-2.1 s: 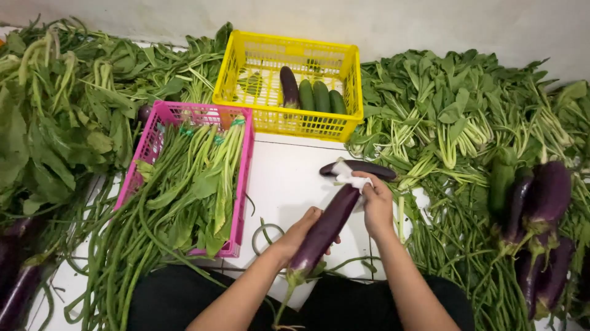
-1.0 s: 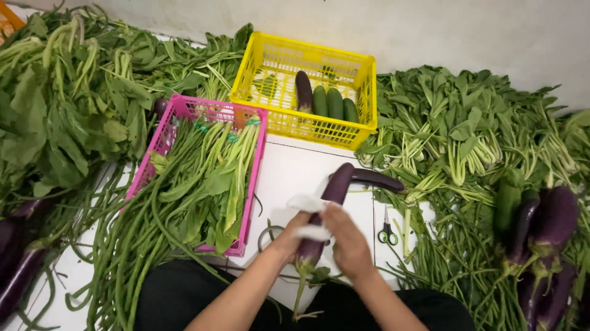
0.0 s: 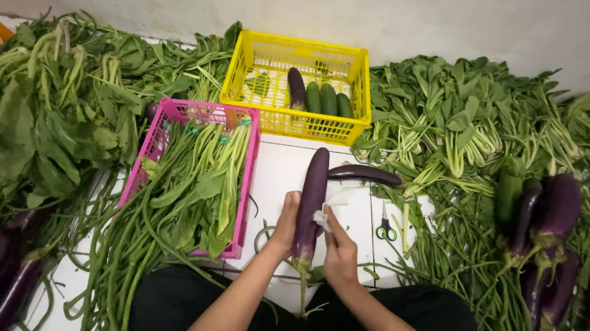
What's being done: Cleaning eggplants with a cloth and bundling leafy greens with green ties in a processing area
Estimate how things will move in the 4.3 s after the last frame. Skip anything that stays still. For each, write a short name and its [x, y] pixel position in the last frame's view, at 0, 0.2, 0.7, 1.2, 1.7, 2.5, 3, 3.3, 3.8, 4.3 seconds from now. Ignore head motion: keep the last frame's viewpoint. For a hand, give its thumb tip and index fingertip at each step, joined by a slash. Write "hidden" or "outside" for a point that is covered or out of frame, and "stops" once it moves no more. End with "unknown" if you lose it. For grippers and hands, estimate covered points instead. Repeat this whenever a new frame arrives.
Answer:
long purple eggplant: [311, 206] [316, 205] [304, 194] [320, 221] [336, 244] [316, 217] [335, 239] [314, 213] [314, 210] [318, 213]
white cloth: [328, 210] [331, 207] [309, 211] [324, 199] [368, 201] [315, 215] [376, 207] [326, 229] [342, 275] [342, 275]
left hand: [293, 194]/[306, 202] [303, 196]/[315, 189] [290, 199]/[303, 191] [310, 209]/[321, 212] [326, 227]/[335, 239] [304, 211]/[315, 205] [329, 221]/[333, 235] [298, 202]/[310, 209] [299, 202]/[306, 207] [306, 207]/[308, 204]
right hand: [327, 236]/[326, 209] [329, 227]/[328, 200] [302, 249]/[297, 217] [327, 212]/[322, 191] [377, 186]/[358, 189] [324, 231]/[305, 217] [381, 200]/[371, 187] [332, 230]/[326, 211] [333, 245]/[328, 238] [320, 235]/[323, 221]

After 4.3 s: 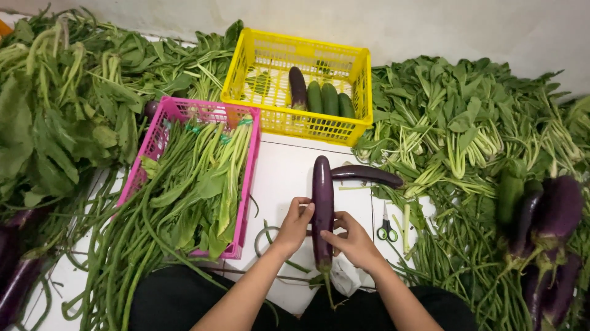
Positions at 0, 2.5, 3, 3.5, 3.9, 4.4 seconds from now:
long purple eggplant: [323, 212] [282, 81] [280, 83] [284, 89] [282, 83] [282, 83]
right hand: [325, 235]/[328, 220] [278, 85]/[294, 89] [277, 86]/[287, 79] [278, 84]/[285, 83] [305, 101]/[305, 89] [342, 247]/[337, 237]

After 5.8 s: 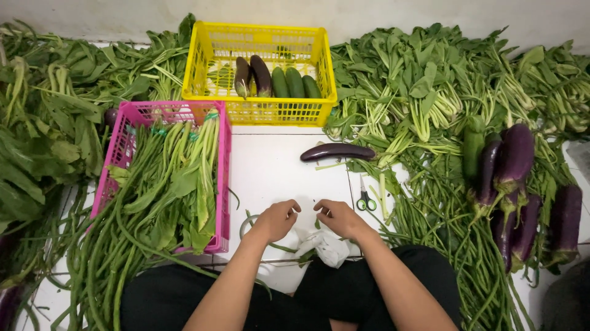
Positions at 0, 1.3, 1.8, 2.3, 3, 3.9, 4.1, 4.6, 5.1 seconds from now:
curved dark purple eggplant: [337, 150] [343, 147] [324, 130] [282, 184] [284, 170] [278, 186] [275, 187] [273, 182] [275, 181]
white cloth: [325, 246] [325, 246] [325, 246] [325, 246] [325, 246] [325, 246] [325, 246] [311, 214] [337, 179]
left hand: [293, 216]/[297, 212] [339, 154]/[348, 140] [313, 150]/[309, 124] [279, 179]/[291, 168] [286, 191]/[287, 177] [263, 174]/[288, 187] [261, 177]/[286, 186] [258, 184]/[285, 181] [261, 181]/[286, 179]
right hand: [320, 217]/[317, 212] [336, 206]/[334, 203] [337, 209]/[336, 204] [336, 210]/[335, 205] [336, 211]/[334, 207] [330, 213]/[329, 210] [322, 232]/[325, 228] [322, 215]/[323, 215] [351, 179]/[341, 174]

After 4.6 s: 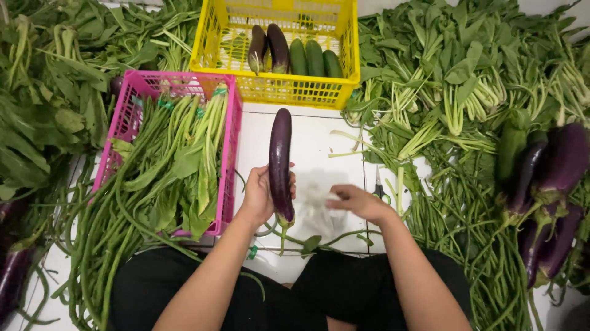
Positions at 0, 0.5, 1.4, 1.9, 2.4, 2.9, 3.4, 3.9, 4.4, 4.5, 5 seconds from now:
curved dark purple eggplant: [279, 165] [282, 164] [294, 171] [298, 196] [304, 184] [300, 176] [308, 193] [311, 188] [327, 206] [321, 204] [313, 198]
white cloth: [318, 200] [350, 166] [360, 158] [304, 160] [303, 167] [291, 191] [312, 161] [302, 183] [347, 140] [356, 139] [321, 168]
left hand: [265, 165]/[293, 164] [267, 163]/[294, 162] [287, 164]/[299, 160] [271, 161]/[312, 168] [272, 166]/[315, 177] [259, 160]/[299, 169] [269, 165]/[322, 174] [278, 167]/[320, 177] [292, 180]/[342, 196] [288, 177]/[337, 187] [288, 164]/[324, 198]
right hand: [329, 203]/[330, 203] [365, 167]/[355, 161] [372, 165]/[368, 148] [306, 202]/[288, 179] [306, 199]/[290, 176] [301, 219]/[280, 204] [336, 181]/[313, 168] [311, 198]/[305, 191] [373, 164]/[361, 143] [380, 158]/[380, 136] [338, 172]/[323, 166]

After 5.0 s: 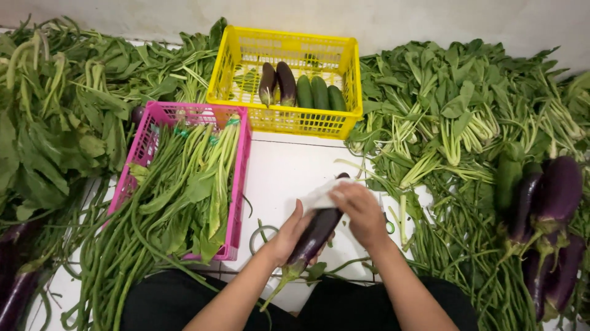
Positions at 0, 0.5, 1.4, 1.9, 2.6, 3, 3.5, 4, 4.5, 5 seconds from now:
curved dark purple eggplant: [319, 224] [312, 212] [315, 228] [314, 220] [315, 228] [301, 216] [312, 222] [315, 220] [308, 216] [315, 229]
white cloth: [326, 195] [319, 212] [328, 200] [314, 224] [320, 206] [301, 226] [323, 189] [318, 208] [308, 221] [339, 191]
left hand: [296, 191]/[329, 224] [293, 192]/[333, 216] [287, 198]/[335, 229] [286, 199]/[320, 209] [286, 201]/[323, 216] [273, 196]/[304, 184] [281, 194]/[313, 195] [278, 197]/[313, 200] [294, 200]/[312, 184] [315, 215]/[327, 196]
right hand: [343, 199]/[329, 193] [349, 190]/[339, 182] [343, 201]/[335, 193] [310, 261]/[300, 242] [327, 218]/[317, 200] [299, 256]/[283, 234] [333, 207]/[327, 184] [319, 227]/[308, 206] [311, 246]/[290, 225] [344, 205]/[339, 180]

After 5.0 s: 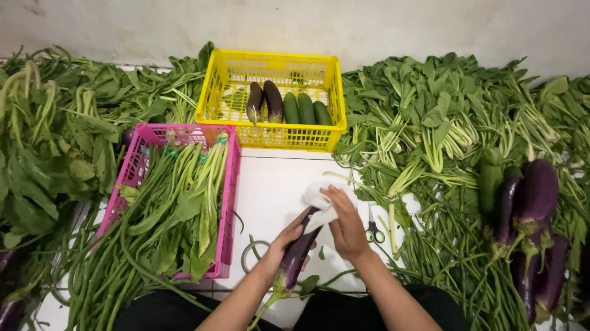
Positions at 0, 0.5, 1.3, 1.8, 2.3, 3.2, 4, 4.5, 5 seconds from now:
curved dark purple eggplant: [301, 241] [305, 233] [305, 240] [305, 231] [287, 215] [290, 222] [289, 223] [295, 220] [298, 227]
white cloth: [323, 202] [305, 222] [342, 194] [350, 191] [279, 235] [283, 243] [297, 207] [289, 238] [288, 227]
left hand: [301, 227]/[313, 208] [290, 222]/[308, 227] [301, 221]/[318, 212] [296, 216]/[311, 207] [275, 215]/[290, 211] [286, 218]/[303, 222] [284, 213]/[293, 219] [285, 216]/[296, 218] [291, 222]/[306, 222]
right hand: [328, 216]/[322, 192] [320, 236]/[297, 219] [350, 200]/[332, 197] [353, 205]/[339, 212] [293, 261]/[275, 239] [293, 259]/[275, 244] [316, 230]/[305, 205] [301, 261]/[294, 230] [298, 255]/[284, 229]

